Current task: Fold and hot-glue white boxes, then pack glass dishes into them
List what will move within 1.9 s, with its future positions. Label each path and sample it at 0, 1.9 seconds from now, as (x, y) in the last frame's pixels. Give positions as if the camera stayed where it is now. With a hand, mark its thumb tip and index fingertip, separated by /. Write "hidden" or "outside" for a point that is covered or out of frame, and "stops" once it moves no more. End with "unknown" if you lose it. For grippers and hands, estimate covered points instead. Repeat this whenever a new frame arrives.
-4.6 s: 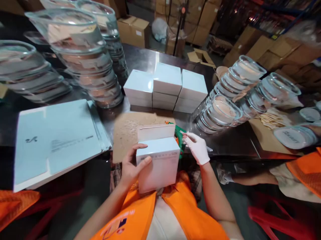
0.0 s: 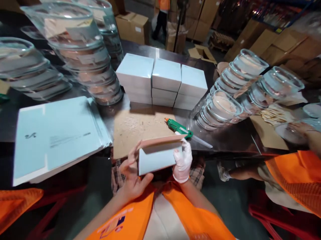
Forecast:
green hot glue gun: (179, 129) (188, 134)
white cardboard box: (160, 157) (152, 155)
left hand: (149, 171)/(141, 157) (145, 153)/(142, 146)
right hand: (173, 149)/(177, 139) (181, 144)/(180, 145)

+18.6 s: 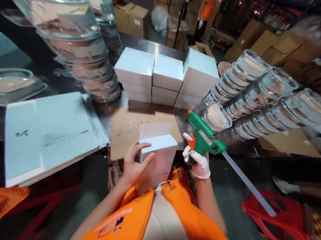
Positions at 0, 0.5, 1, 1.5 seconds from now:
green hot glue gun: (205, 135) (175, 161) (178, 147) (182, 134)
left hand: (150, 154)/(148, 148) (160, 154)/(158, 149) (153, 156)/(151, 150) (148, 156)/(145, 150)
right hand: (189, 149)/(188, 147) (168, 167)/(170, 166) unknown

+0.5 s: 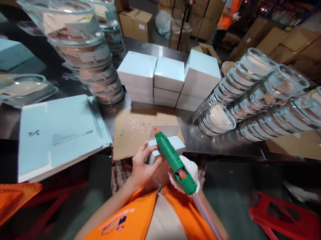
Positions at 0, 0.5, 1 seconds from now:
green hot glue gun: (175, 162) (179, 148) (183, 135)
left hand: (160, 154)/(159, 149) (153, 156)/(151, 150) (148, 156)/(145, 150)

